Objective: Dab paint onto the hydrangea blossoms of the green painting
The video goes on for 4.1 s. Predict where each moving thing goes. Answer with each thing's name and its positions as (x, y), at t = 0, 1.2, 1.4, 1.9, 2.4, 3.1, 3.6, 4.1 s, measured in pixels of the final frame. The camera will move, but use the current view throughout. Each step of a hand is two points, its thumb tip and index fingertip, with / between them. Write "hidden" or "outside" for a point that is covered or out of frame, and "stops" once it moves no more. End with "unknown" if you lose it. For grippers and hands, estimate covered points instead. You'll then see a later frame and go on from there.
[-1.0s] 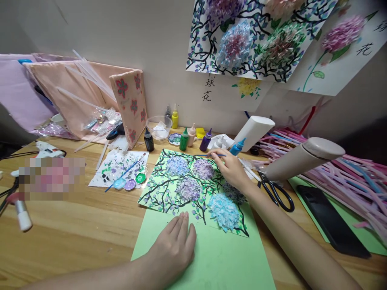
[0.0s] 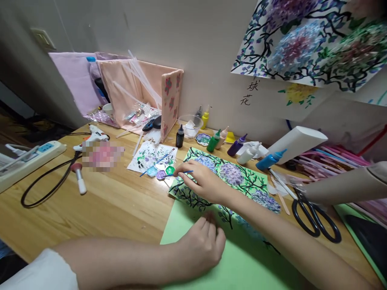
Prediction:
thin blue paintbrush: (181, 172) (248, 159) (247, 159) (247, 159) (249, 158) (180, 174) (263, 157) (252, 159)
right hand: (181, 174)/(175, 177) (249, 156)/(244, 159) (248, 157)/(243, 160) (247, 157)/(242, 160) (255, 156)/(244, 157) (178, 175)/(171, 178) (270, 152)/(254, 158) (256, 157)/(248, 159)

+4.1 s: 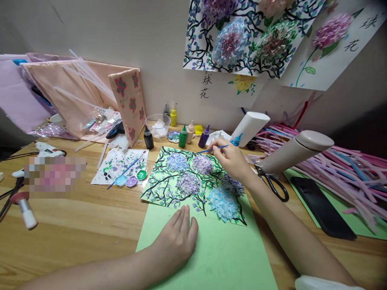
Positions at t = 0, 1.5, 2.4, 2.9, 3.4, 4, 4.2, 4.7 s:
thin blue paintbrush: (211, 150) (207, 154) (197, 160) (147, 183) (163, 170) (212, 156) (209, 155) (207, 155)
right hand: (214, 147)/(209, 150) (209, 151)/(205, 155) (203, 158)/(194, 161) (150, 185)/(143, 185) (172, 169)/(161, 172) (213, 155)/(210, 156) (211, 154)/(208, 156) (209, 155)/(207, 156)

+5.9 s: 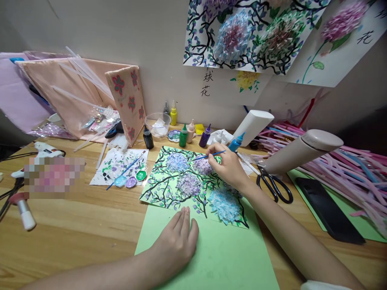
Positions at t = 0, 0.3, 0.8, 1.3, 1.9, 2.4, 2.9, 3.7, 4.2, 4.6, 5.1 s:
thin blue paintbrush: (209, 155) (208, 155) (209, 155) (208, 156) (204, 155) (134, 177) (185, 140) (209, 157) stops
left hand: (187, 235)/(195, 221) (187, 235)/(195, 222) (187, 236)/(195, 222) (187, 236)/(195, 222) (190, 238)/(194, 222) (189, 238)/(189, 231) (189, 236)/(191, 223) (188, 236)/(195, 221) stops
right hand: (210, 155)/(208, 156) (210, 156)/(207, 156) (210, 155)/(208, 155) (210, 156)/(207, 156) (207, 151)/(199, 154) (131, 177)/(129, 184) (185, 140)/(177, 142) (210, 154)/(206, 158) stops

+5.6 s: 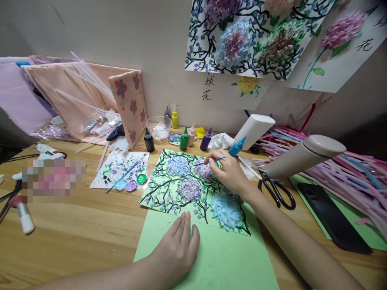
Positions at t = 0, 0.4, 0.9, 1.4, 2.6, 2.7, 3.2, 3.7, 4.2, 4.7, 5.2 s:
thin blue paintbrush: (209, 162) (212, 161) (151, 174) (136, 180) (210, 165) stops
right hand: (209, 159)/(207, 164) (212, 158)/(208, 163) (150, 172)/(148, 181) (131, 181)/(131, 188) (207, 160)/(209, 170) (207, 161)/(208, 170) stops

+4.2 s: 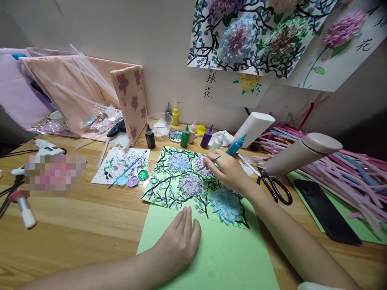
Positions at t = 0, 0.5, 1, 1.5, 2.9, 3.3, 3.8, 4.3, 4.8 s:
thin blue paintbrush: (210, 163) (211, 162) (211, 163) (211, 163) (245, 184) (239, 186) stops
right hand: (205, 159)/(207, 167) (207, 158)/(207, 167) (207, 159)/(207, 167) (208, 158)/(202, 167) (239, 181)/(232, 181) (233, 185)/(224, 184) stops

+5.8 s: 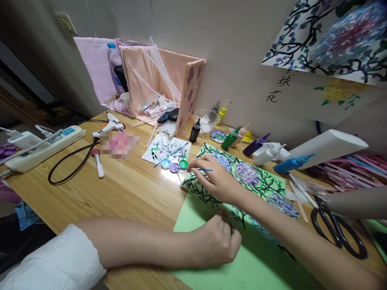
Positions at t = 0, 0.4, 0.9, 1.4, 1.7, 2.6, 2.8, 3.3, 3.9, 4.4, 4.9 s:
thin blue paintbrush: (198, 169) (289, 171) (304, 190) (296, 189) (294, 189) (294, 189) (296, 189) (293, 190) (295, 193) (216, 171) (194, 166)
left hand: (228, 234)/(228, 229) (228, 235)/(233, 225) (226, 234)/(235, 225) (227, 232)/(235, 224) (227, 233)/(236, 225) (226, 233)/(236, 226) (227, 233)/(236, 226) (226, 233)/(235, 225) (227, 234)/(236, 225) (227, 236)/(233, 225) (228, 235)/(227, 232)
right hand: (194, 170)/(187, 172) (288, 164)/(269, 170) (296, 184)/(286, 195) (290, 183)/(280, 191) (289, 184)/(280, 192) (288, 183)/(278, 191) (289, 183)/(279, 191) (287, 184)/(278, 191) (289, 188)/(277, 194) (212, 171)/(204, 173) (188, 166)/(185, 172)

